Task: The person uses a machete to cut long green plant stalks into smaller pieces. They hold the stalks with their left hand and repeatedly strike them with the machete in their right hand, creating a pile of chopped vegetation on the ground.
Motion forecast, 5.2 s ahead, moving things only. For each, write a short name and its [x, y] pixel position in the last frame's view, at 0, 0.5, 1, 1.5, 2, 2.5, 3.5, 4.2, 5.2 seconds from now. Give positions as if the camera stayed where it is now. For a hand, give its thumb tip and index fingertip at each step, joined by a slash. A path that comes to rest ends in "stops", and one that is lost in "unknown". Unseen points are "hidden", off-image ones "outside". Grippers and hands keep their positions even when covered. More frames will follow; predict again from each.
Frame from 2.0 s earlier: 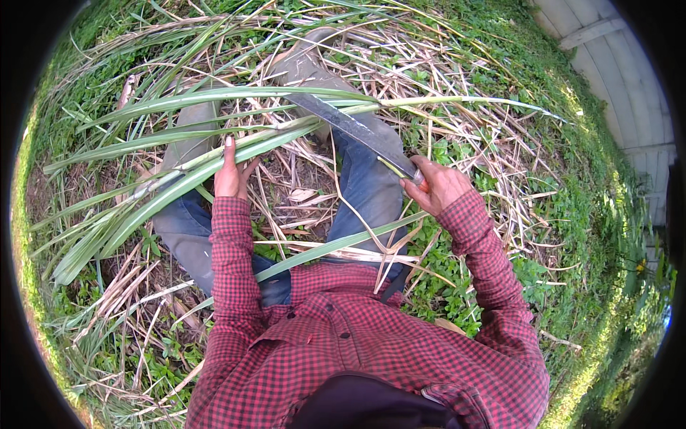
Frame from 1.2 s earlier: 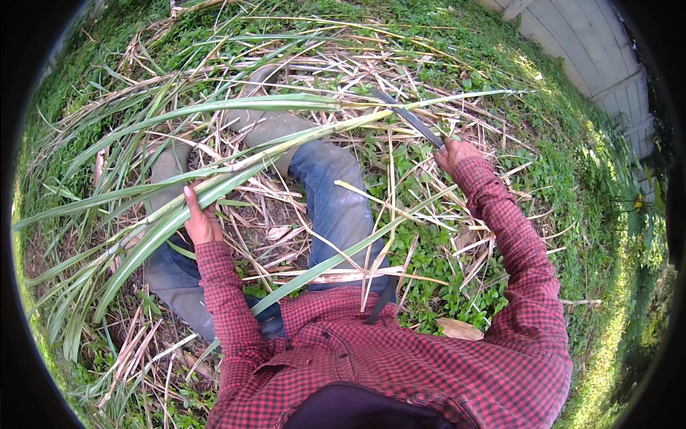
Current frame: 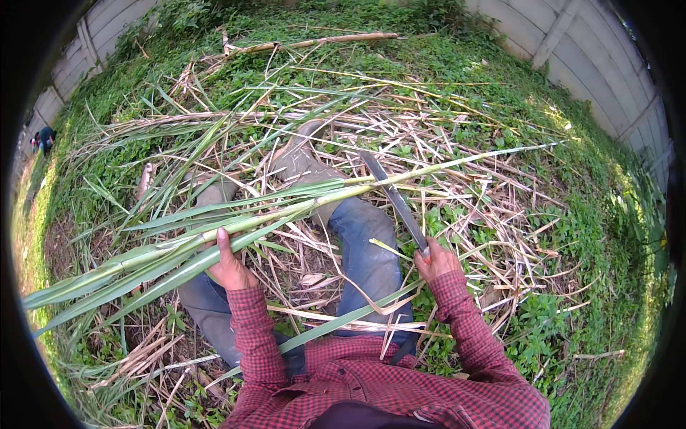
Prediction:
machete with orange handle: [401, 208] [400, 215] [480, 209] [428, 225] [366, 226] [448, 219] [371, 260] [319, 257] [413, 223]
long green cane stalk: [305, 205] [265, 235] [292, 244] [311, 227] [331, 224] [350, 221] [309, 239] [302, 243] [324, 226]
left hand: [220, 231]/[211, 226] [218, 242]/[214, 241] [280, 295]/[286, 292] [258, 260]/[258, 238] [270, 242]/[250, 257] [276, 242]/[260, 256] [254, 244]/[248, 240] [260, 258]/[262, 252] [208, 221]/[212, 224]
right hand: [418, 255]/[428, 242] [431, 252]/[440, 233] [475, 239]/[488, 240] [429, 269]/[442, 260] [397, 274]/[407, 254] [457, 262]/[468, 254] [400, 309]/[403, 290] [348, 296]/[362, 276] [431, 268]/[447, 258]

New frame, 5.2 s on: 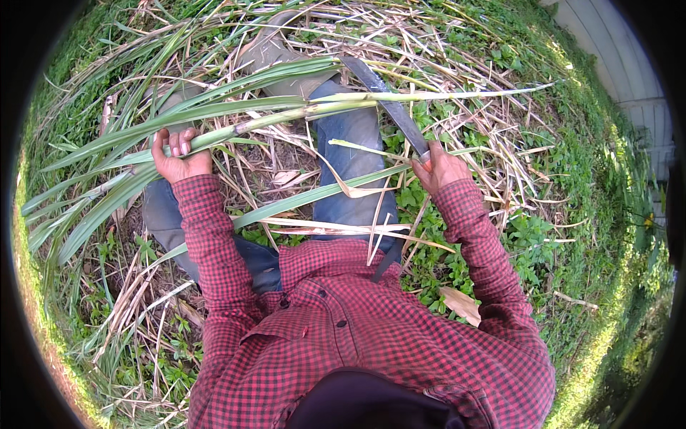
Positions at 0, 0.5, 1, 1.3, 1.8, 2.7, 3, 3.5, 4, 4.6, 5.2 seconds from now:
machete with orange handle: [394, 112] [457, 110] [392, 104] [334, 121] [364, 106] [319, 126] [364, 104] [340, 130] [432, 118] [393, 101] [431, 143]
long green cane stalk: [289, 115] [291, 90] [278, 118] [273, 114] [275, 118] [267, 111] [268, 116] [271, 118] [252, 138] [291, 120] [417, 140]
left hand: [156, 132]/[161, 134] [131, 123]/[135, 122] [160, 155]/[176, 148] [147, 157]/[162, 136] [147, 160]/[167, 140] [144, 157]/[160, 139] [137, 174]/[151, 157] [151, 166]/[166, 146] [167, 168]/[180, 149] [196, 180]/[184, 155] [223, 282]/[207, 260]
right hand: [416, 164]/[433, 154] [455, 144]/[471, 148] [400, 162]/[415, 149] [364, 182]/[376, 158] [384, 161]/[400, 143] [361, 182]/[372, 155] [397, 160]/[414, 143] [372, 178]/[385, 155] [420, 156]/[425, 145] [377, 155]/[379, 139] [418, 145]/[410, 134]

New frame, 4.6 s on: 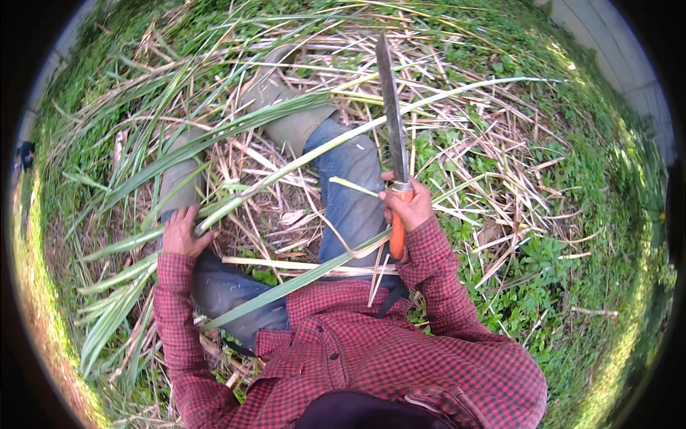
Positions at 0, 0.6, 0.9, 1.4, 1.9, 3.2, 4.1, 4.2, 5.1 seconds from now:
machete with orange handle: [396, 139] [439, 176] [458, 175] [379, 153] [311, 42] [393, 145] [362, 132] [369, 129] [487, 103]
long green cane stalk: [298, 163] [425, 174] [419, 169] [321, 125] [264, 42] [300, 111] [310, 136] [317, 133] [324, 129]
left hand: [211, 223]/[198, 199] [240, 315]/[225, 294] [221, 302]/[207, 287] [185, 234]/[173, 219] [118, 260]/[112, 256] [260, 124]/[252, 123] [285, 137]/[275, 139] [300, 139]/[290, 138] [229, 171]/[223, 174]
right hand: [382, 196]/[384, 178] [426, 180]/[418, 168] [427, 181]/[429, 159] [268, 210]/[278, 149] [193, 82]/[225, 34] [426, 202]/[427, 170] [408, 153]/[412, 144] [412, 152]/[416, 145] [502, 140]/[507, 133]

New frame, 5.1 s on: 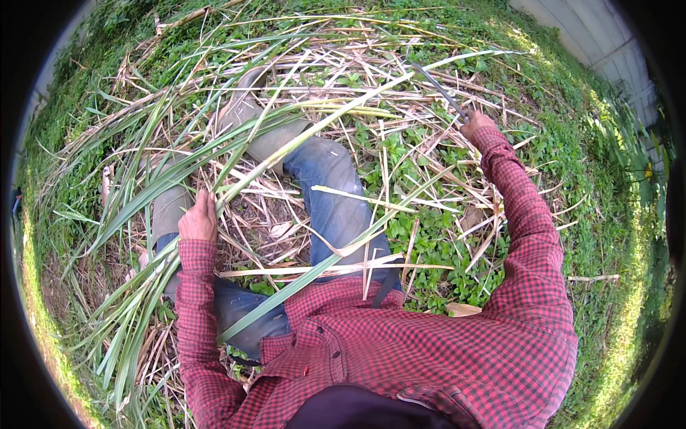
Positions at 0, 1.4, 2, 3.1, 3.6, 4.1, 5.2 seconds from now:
machete with orange handle: [445, 94] [342, 129] [345, 137] [423, 113] [342, 111] hidden [403, 165]
long green cane stalk: [295, 143] [249, 163] [269, 134] [266, 117] [236, 81] [254, 35] [276, 73]
left hand: [212, 194]/[207, 197] [160, 217]/[171, 214] [150, 200]/[159, 191] [141, 175]/[144, 173] [89, 139]/[105, 134] [76, 93]/[98, 87] [178, 106]/[176, 100]
right hand: [465, 127]/[469, 119] [362, 167]/[380, 155] [384, 174]/[389, 155] [425, 150]/[435, 143] [350, 152]/[350, 134] unknown

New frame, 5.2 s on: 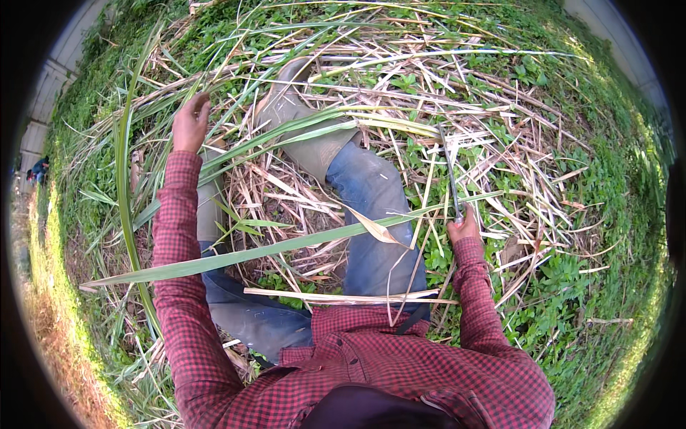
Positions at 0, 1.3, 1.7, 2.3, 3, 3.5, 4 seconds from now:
machete with orange handle: [451, 182] [450, 153] [448, 195] stops
long green cane stalk: [322, 64] [393, 86] [354, 137] outside [390, 1] stops
bunch of long green cane leaves: [131, 161] [178, 156] [178, 156] [178, 156] [207, 150] [142, 211] hidden
left hand: [207, 102]/[206, 94] [124, 208]/[133, 189] [127, 289]/[130, 275] [113, 195]/[121, 180] [191, 264]/[182, 257] [125, 324]/[121, 318] unknown
right hand: [451, 224]/[466, 203] [438, 155]/[430, 152] [389, 109]/[383, 109] outside [361, 233]/[346, 203] [380, 143]/[376, 122] [370, 137]/[367, 117]

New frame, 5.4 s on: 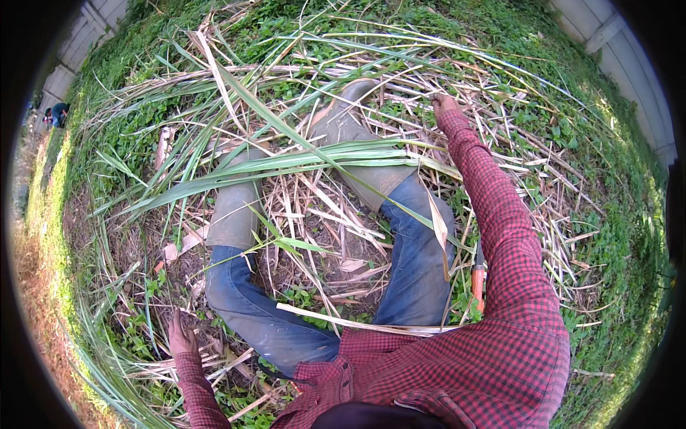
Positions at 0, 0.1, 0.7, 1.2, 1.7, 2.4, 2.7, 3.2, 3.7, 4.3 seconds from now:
machete with orange handle: [479, 263] [479, 263] [479, 263] [479, 263] [479, 263] [479, 263] [479, 263] [479, 263] [479, 263] [462, 226]
cane stalk with dry brown sheath: [359, 75] [359, 75] [308, 31] [295, 35] [262, 137] [395, 215] [488, 211] [481, 234] [421, 93] [475, 189]
left hand: [188, 332]/[177, 315] [235, 301]/[219, 282] [258, 301]/[242, 283] [229, 262]/[212, 246] [188, 176]/[125, 139] [266, 299]/[255, 278] [150, 254]/[161, 228] [116, 231]/[125, 206] [194, 231]/[181, 218] [318, 247]/[312, 220]
right hand: [433, 102]/[433, 99] [423, 91]/[421, 86] [406, 42]/[417, 41] [448, 75]/[457, 74] [471, 136]/[481, 133] [411, 185]/[430, 174] [426, 199]/[438, 189] [419, 233]/[432, 225] [540, 163]/[566, 145] [465, 272]/[470, 275]

